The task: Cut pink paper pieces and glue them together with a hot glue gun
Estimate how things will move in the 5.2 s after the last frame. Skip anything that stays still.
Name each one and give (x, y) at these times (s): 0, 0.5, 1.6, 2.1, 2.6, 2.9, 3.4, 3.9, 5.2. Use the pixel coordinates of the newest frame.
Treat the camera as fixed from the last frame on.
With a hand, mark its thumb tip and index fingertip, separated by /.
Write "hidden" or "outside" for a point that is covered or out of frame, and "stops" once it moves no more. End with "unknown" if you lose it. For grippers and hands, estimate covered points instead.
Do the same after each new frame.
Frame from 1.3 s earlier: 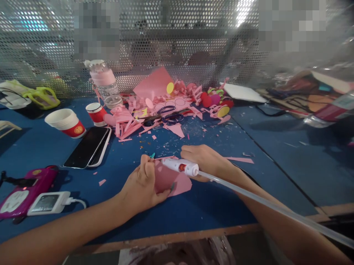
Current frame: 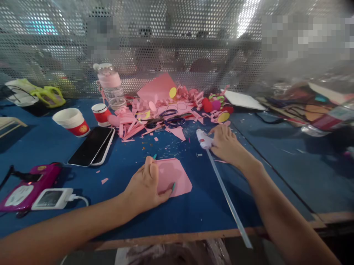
pink paper piece with cut corners: (170, 177) (168, 177) (168, 177) (168, 177) (167, 177) (167, 177) (167, 177) (167, 177) (151, 178)
left hand: (172, 185)/(161, 173) (171, 185)/(164, 172) (169, 186)/(164, 170) (173, 185)/(163, 152) (172, 187)/(163, 152) (174, 188)/(160, 151) (174, 186)/(161, 151) (172, 185)/(163, 151) (172, 193)/(172, 176)
right hand: (216, 143)/(212, 133) (182, 173)/(166, 152) (182, 175)/(166, 155) (182, 177)/(166, 154) (182, 177)/(167, 154) (182, 177)/(167, 154) (181, 177)/(167, 153) (181, 176)/(167, 154) (181, 180)/(166, 157)

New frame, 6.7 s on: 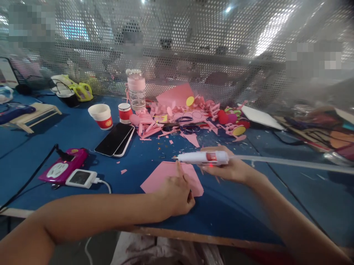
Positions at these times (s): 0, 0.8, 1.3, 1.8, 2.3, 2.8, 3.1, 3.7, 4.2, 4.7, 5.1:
white hot glue gun: (206, 158) (190, 163) (185, 164) (187, 164) (187, 162) (186, 162) (182, 162) (185, 161) (198, 153) (216, 149) (221, 152)
right hand: (202, 163)/(203, 161) (189, 166)/(198, 167) (185, 165)/(191, 168) (186, 165)/(193, 168) (188, 165)/(196, 166) (187, 165)/(194, 167) (183, 165)/(190, 167) (185, 164)/(195, 166) (197, 157)/(206, 158) (226, 152)/(224, 146) (203, 166)/(194, 145)

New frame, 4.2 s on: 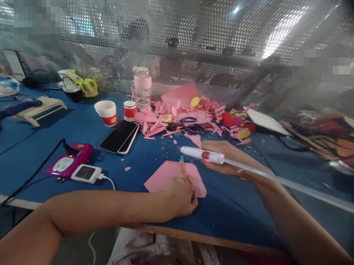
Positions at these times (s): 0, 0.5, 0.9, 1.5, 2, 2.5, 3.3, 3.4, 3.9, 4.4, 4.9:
white hot glue gun: (205, 155) (221, 151) (226, 155) stops
pink paper piece with cut corners: (169, 175) (171, 173) (171, 172) (179, 181) stops
left hand: (195, 194)/(188, 178) (190, 192)/(186, 177) (190, 191)/(186, 175) (181, 178)/(175, 164) (179, 177)/(176, 163) (180, 177)/(178, 161) (177, 174)/(179, 167) (176, 175)/(179, 167) (175, 174)/(178, 167) (175, 176)/(178, 165) (174, 177)/(172, 163)
right hand: (203, 159)/(212, 161) (232, 156)/(229, 149) (208, 168)/(199, 146) (194, 185)/(187, 153) (193, 184)/(186, 154) (194, 184)/(186, 154) (193, 185)/(183, 156) stops

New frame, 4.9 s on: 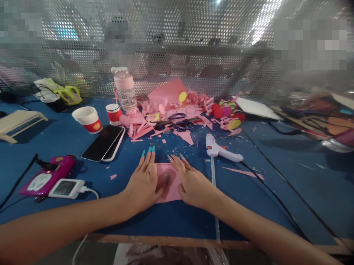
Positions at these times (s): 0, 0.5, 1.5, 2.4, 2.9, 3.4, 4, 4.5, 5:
white hot glue gun: (215, 149) (215, 149) (215, 149) (214, 146) (208, 143) (182, 154) (178, 158) stops
pink paper piece with cut corners: (168, 183) (169, 182) (171, 176) (171, 169) (169, 168) (166, 168) stops
left hand: (162, 179)/(159, 164) (161, 180)/(163, 165) (170, 172)/(158, 152) (171, 212)/(191, 180) (171, 209)/(191, 184) (170, 204)/(185, 189) (170, 201)/(183, 190) stops
right hand: (182, 184)/(170, 157) (182, 185)/(171, 158) (176, 159)/(180, 155) (218, 151)/(219, 146) (205, 149)/(199, 154) (183, 162)/(188, 168) (180, 165)/(183, 164) (181, 165)/(187, 166) (182, 165)/(187, 166)

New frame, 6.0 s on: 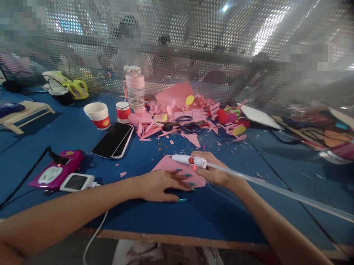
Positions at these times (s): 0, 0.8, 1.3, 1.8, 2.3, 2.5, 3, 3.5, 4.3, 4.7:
white hot glue gun: (191, 160) (202, 161) (212, 159) (220, 158) (200, 160) (198, 159) (192, 160) (208, 159) hidden hidden
pink paper piece with cut corners: (175, 169) (179, 168) (180, 168) (180, 168) (179, 168) (178, 168) (177, 168) (178, 168) (181, 169) (182, 174)
left hand: (182, 201)/(194, 194) (182, 202)/(195, 193) (182, 202)/(197, 193) (181, 201)/(197, 192) (181, 201)/(196, 192) (181, 202)/(194, 191) (180, 201)/(197, 192) (182, 201)/(196, 193) (180, 198)/(196, 195) (180, 173)/(176, 143)
right hand: (193, 168)/(199, 168) (203, 167)/(209, 170) unknown

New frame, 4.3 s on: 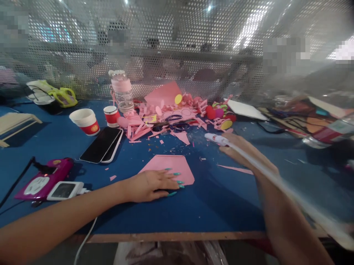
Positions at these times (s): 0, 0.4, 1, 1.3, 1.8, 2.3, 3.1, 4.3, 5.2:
pink paper piece with cut corners: (169, 167) (170, 171) (168, 171) (168, 171) (168, 172) (168, 172) (168, 172) (171, 173) (174, 172)
left hand: (169, 195)/(184, 190) (168, 171)/(162, 141) (168, 172)/(159, 140) (167, 171)/(159, 140) (167, 173)/(159, 141) (168, 173)/(162, 143) (169, 173)/(154, 140) (166, 172)/(167, 146) (169, 187)/(177, 162)

